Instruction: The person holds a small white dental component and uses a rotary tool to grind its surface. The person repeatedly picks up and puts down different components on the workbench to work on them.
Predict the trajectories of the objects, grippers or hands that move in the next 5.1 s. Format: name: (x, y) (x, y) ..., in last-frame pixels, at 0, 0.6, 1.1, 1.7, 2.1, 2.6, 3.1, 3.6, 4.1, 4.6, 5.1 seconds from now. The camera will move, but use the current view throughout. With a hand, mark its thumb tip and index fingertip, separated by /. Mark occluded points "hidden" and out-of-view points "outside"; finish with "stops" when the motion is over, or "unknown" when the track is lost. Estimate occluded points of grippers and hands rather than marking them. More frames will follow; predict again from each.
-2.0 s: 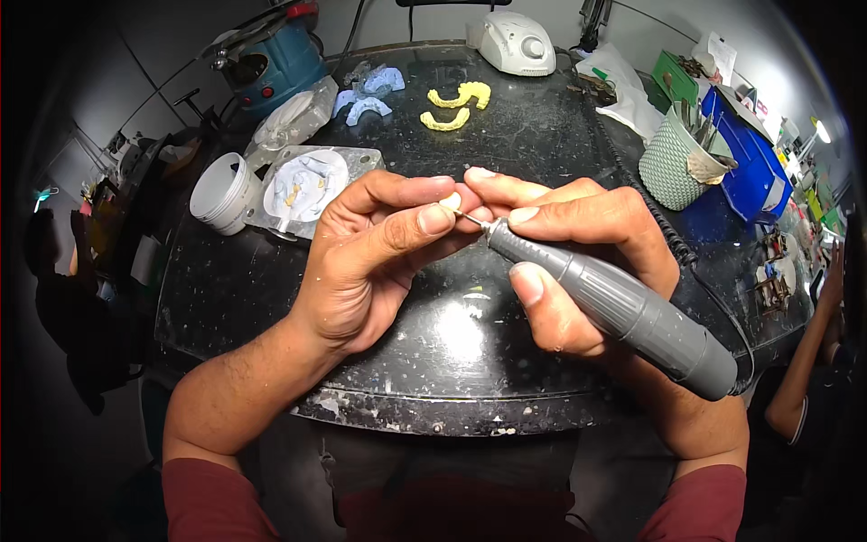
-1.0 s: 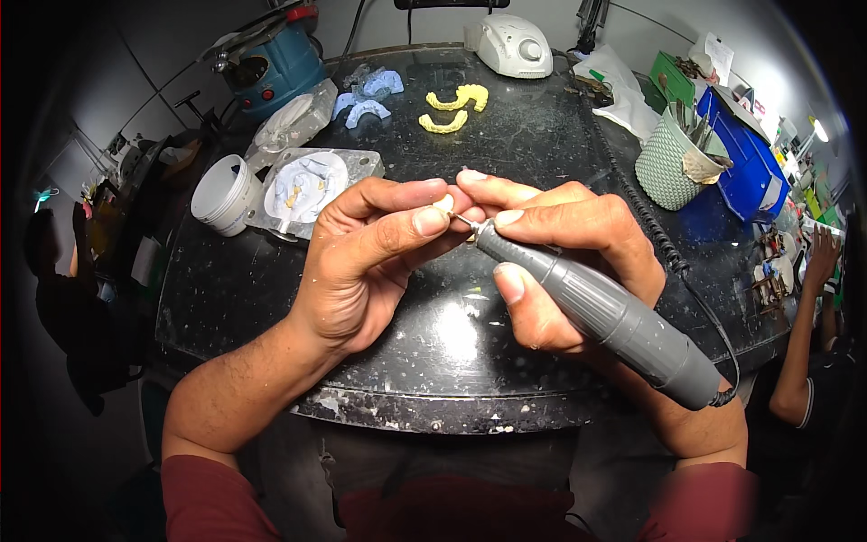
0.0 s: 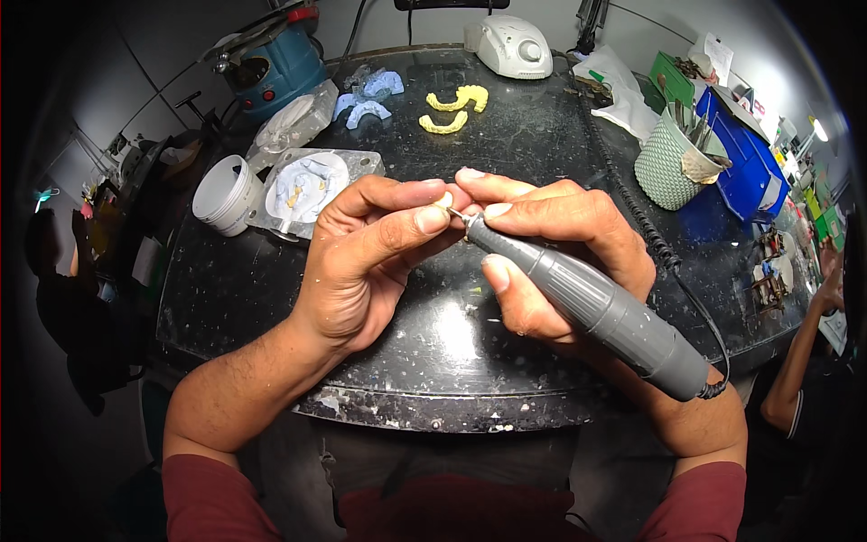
gray rotary tool handpiece: (588, 302) (602, 305) (597, 307) (594, 305) (599, 306) (591, 306) (615, 306) (611, 305) (602, 303) (589, 304) (606, 288)
left hand: (420, 219)/(431, 192) (423, 219)/(431, 184) (424, 219)/(433, 186) (418, 215)/(432, 184) (416, 215)/(432, 179) (419, 217)/(435, 181) (426, 229)/(405, 141) (430, 231)/(411, 142) (423, 212)/(423, 178) (420, 210)/(424, 184) (407, 187)/(427, 172)
right hand: (488, 257)/(502, 213) (506, 265)/(518, 215) (498, 265)/(512, 217) (501, 262)/(512, 212) (501, 269)/(515, 216) (494, 264)/(511, 216) (517, 271)/(533, 224) (516, 270)/(528, 222) (508, 265)/(518, 211) (496, 259)/(509, 212) (517, 252)/(531, 200)

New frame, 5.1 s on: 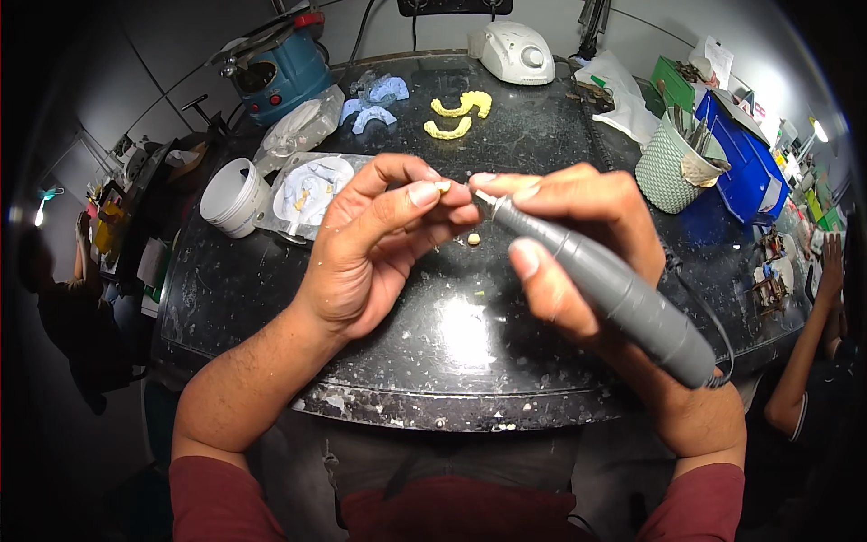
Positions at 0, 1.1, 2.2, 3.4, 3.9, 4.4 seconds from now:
gray rotary tool handpiece: (604, 282) (599, 182) hidden (595, 250) (590, 271) (592, 265)
small white dental crown: hidden (426, 214) (426, 214) (451, 191) (472, 214) hidden
left hand: (411, 187)/(431, 173) (304, 172)/(296, 168) (304, 186)/(305, 169) (435, 193)/(444, 179) (447, 220)/(459, 208) (452, 222)/(462, 197)
right hand: (518, 249)/(530, 198) (521, 158)/(524, 152) unknown

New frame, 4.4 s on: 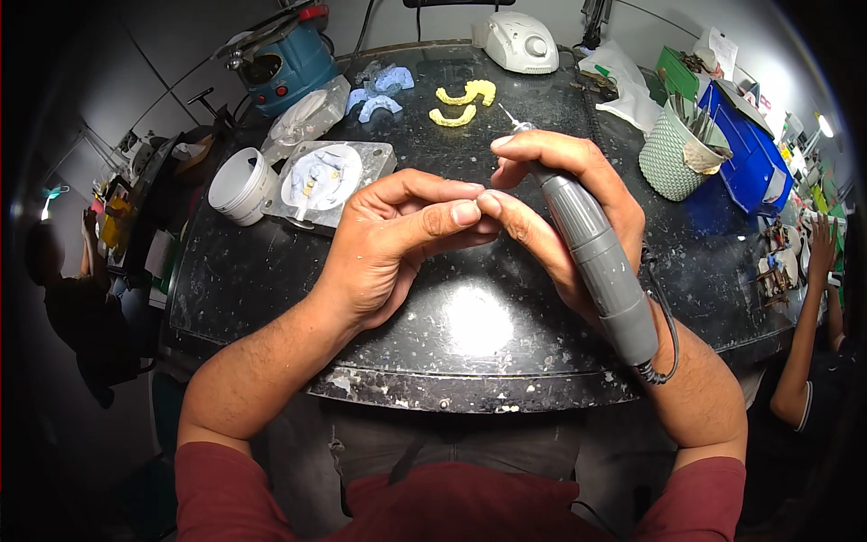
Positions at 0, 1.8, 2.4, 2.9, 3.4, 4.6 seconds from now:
gray rotary tool handpiece: (593, 251) (613, 263) (613, 269) (616, 268) stops
right hand: (494, 204)/(507, 150) (520, 224)/(521, 195) (521, 228)/(519, 200) (521, 226)/(521, 201) (521, 223)/(521, 197) (520, 222)/(526, 195)

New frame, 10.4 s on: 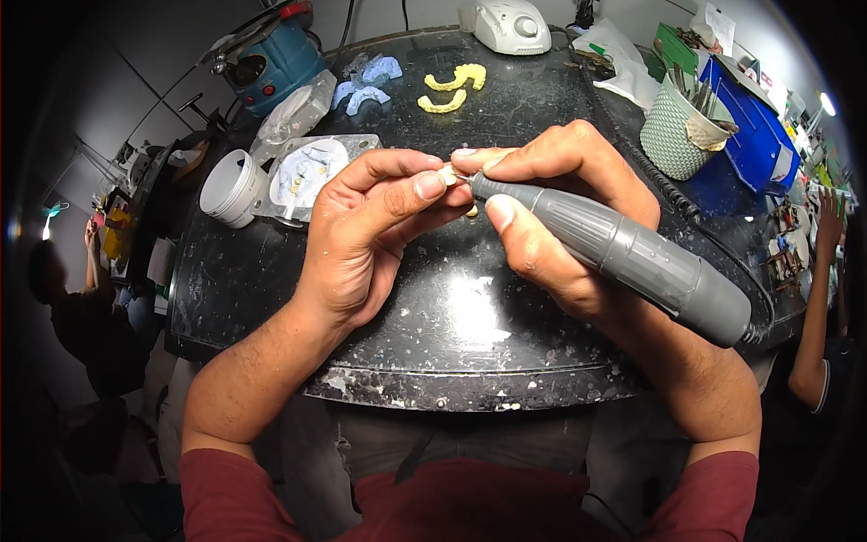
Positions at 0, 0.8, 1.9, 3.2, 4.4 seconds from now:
gray rotary tool handpiece: (614, 248) (623, 241) (612, 247) (623, 228) (621, 235)

